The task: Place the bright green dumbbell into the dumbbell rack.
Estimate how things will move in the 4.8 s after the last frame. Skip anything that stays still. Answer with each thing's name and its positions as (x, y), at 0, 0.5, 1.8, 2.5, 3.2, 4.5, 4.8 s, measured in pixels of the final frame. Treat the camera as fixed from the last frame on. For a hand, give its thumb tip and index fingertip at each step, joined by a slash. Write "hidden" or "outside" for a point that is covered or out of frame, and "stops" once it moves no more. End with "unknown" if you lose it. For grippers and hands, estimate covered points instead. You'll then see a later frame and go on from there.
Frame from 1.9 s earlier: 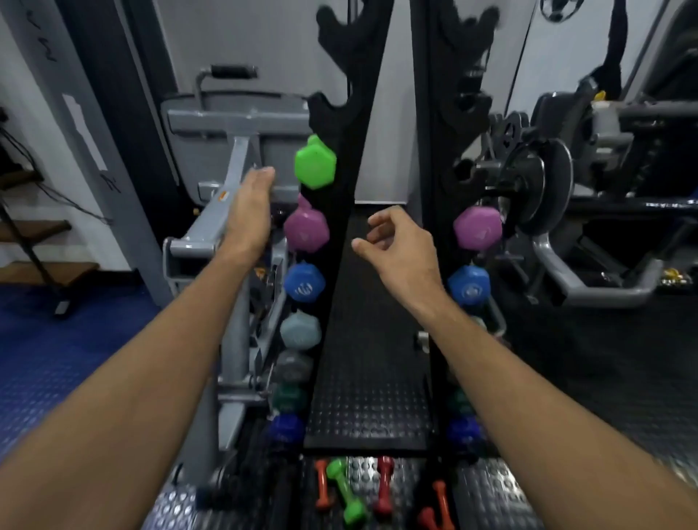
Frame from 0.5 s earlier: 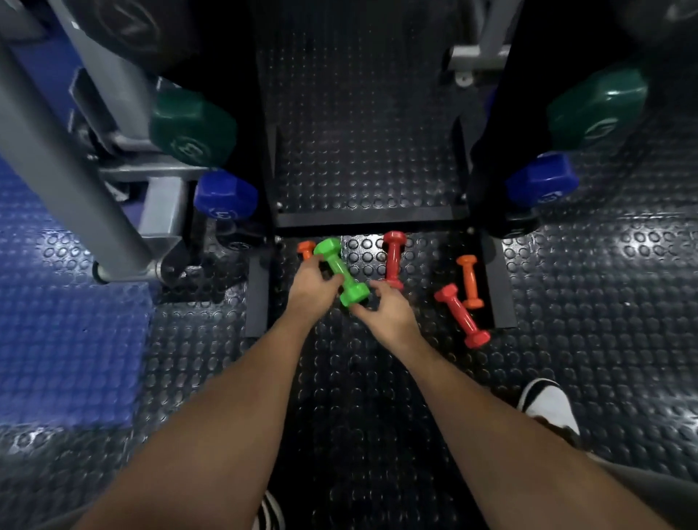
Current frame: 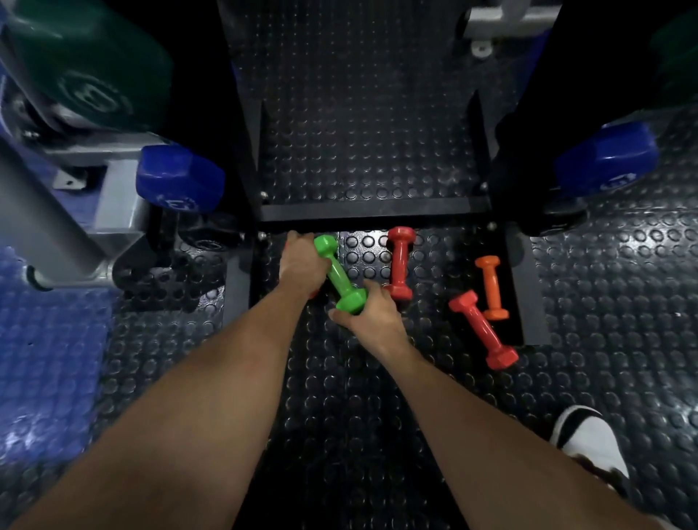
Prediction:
bright green dumbbell: (339, 275) (348, 290) hidden hidden hidden hidden hidden
right hand: (331, 312)/(363, 283) (347, 327)/(366, 305) unknown

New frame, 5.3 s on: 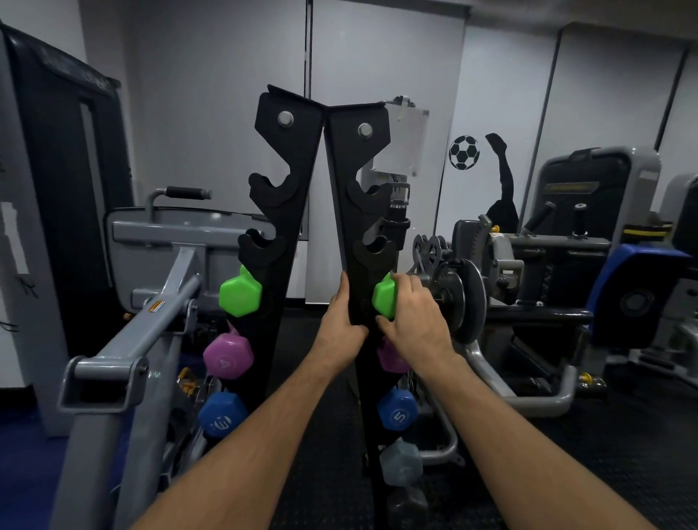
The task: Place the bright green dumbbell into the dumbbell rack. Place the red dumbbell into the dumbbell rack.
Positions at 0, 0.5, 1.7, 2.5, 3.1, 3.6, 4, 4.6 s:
left hand: (367, 331)/(358, 264) (364, 333)/(362, 265) outside/(297, 505) outside outside outside outside outside
right hand: (374, 319)/(394, 275) (371, 310)/(395, 288) outside/(367, 525) outside outside outside outside outside

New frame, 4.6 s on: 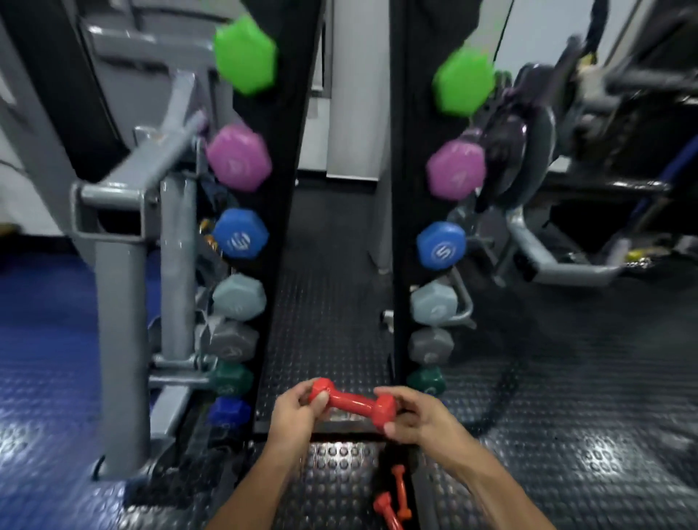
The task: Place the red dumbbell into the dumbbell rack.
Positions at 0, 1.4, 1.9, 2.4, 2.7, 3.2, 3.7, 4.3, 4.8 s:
red dumbbell: (352, 403) outside outside outside outside outside outside stops
left hand: (326, 398)/(327, 385) (446, 17)/outside (435, 34)/outside (428, 53)/outside (423, 57)/outside (438, 39)/outside (411, 99)/(399, 38) (333, 387)/(341, 367) (340, 459)/(341, 445)
right hand: (384, 439)/(377, 400) outside outside outside outside outside (461, 81)/(494, 24) (393, 423)/(396, 404) (379, 483)/(384, 470)

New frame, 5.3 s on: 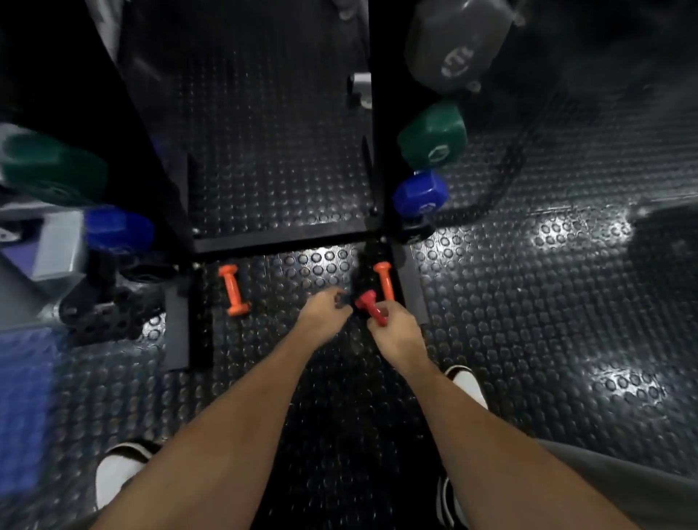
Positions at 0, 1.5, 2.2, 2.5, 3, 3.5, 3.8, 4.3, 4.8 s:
red dumbbell: (376, 314) (291, 248) hidden hidden hidden hidden hidden hidden hidden
left hand: (347, 306)/(347, 292) (275, 264)/(261, 247) unknown
right hand: (371, 321)/(371, 310) (337, 245)/(342, 236) unknown

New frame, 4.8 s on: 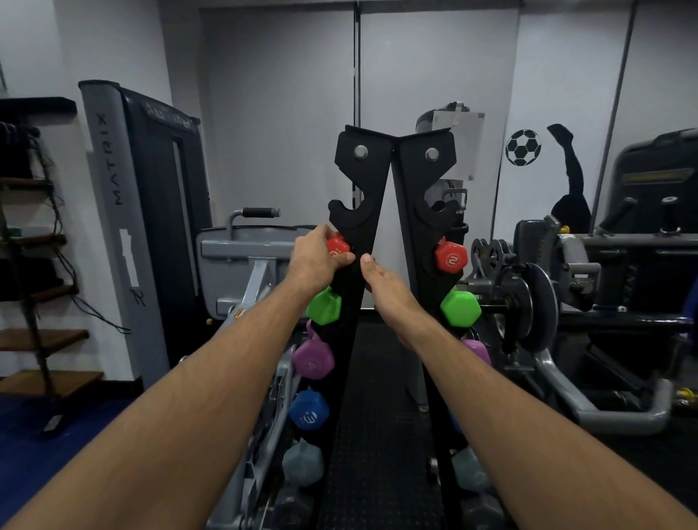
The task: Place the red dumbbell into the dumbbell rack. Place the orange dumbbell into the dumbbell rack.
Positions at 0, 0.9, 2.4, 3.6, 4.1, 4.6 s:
orange dumbbell: outside outside outside outside (328, 507) (297, 359)
left hand: (355, 255)/(335, 237) (329, 435)/(326, 414) outside outside outside/(318, 509) (289, 371)/(289, 357)
right hand: (362, 249)/(362, 254) (372, 439)/(382, 407) outside outside (346, 481)/(345, 482) (342, 319)/(361, 309)

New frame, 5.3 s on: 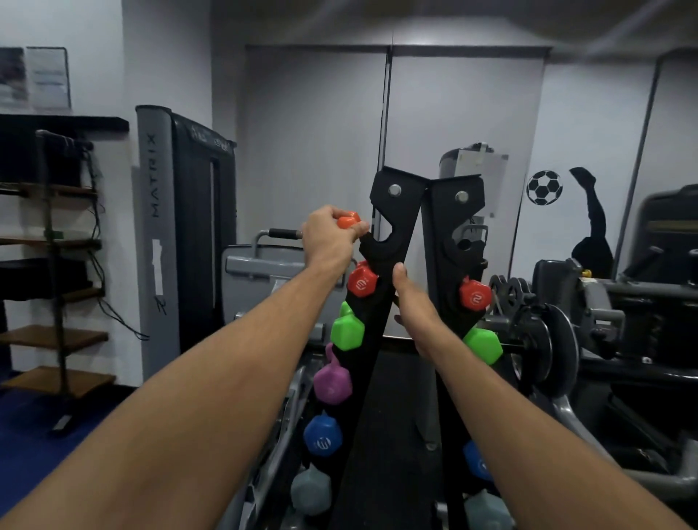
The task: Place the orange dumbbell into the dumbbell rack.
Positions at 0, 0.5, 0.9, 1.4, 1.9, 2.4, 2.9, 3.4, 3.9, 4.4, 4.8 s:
orange dumbbell: (348, 221) (378, 225) (380, 227) (379, 228) (377, 230) (378, 230) (377, 232) (377, 232) hidden hidden hidden
left hand: (370, 221)/(348, 214) (399, 227)/(380, 219) (399, 232)/(379, 226) (400, 234)/(380, 228) (399, 241)/(376, 225) (400, 240)/(378, 227) (402, 240)/(365, 215) (394, 342)/(365, 311) outside/(367, 515) outside outside
right hand: (396, 258)/(394, 265) (398, 269)/(394, 268) (396, 271)/(399, 265) (394, 271)/(402, 266) (390, 267)/(398, 264) (390, 267)/(398, 264) (389, 274)/(404, 262) (396, 366)/(419, 332) outside outside outside

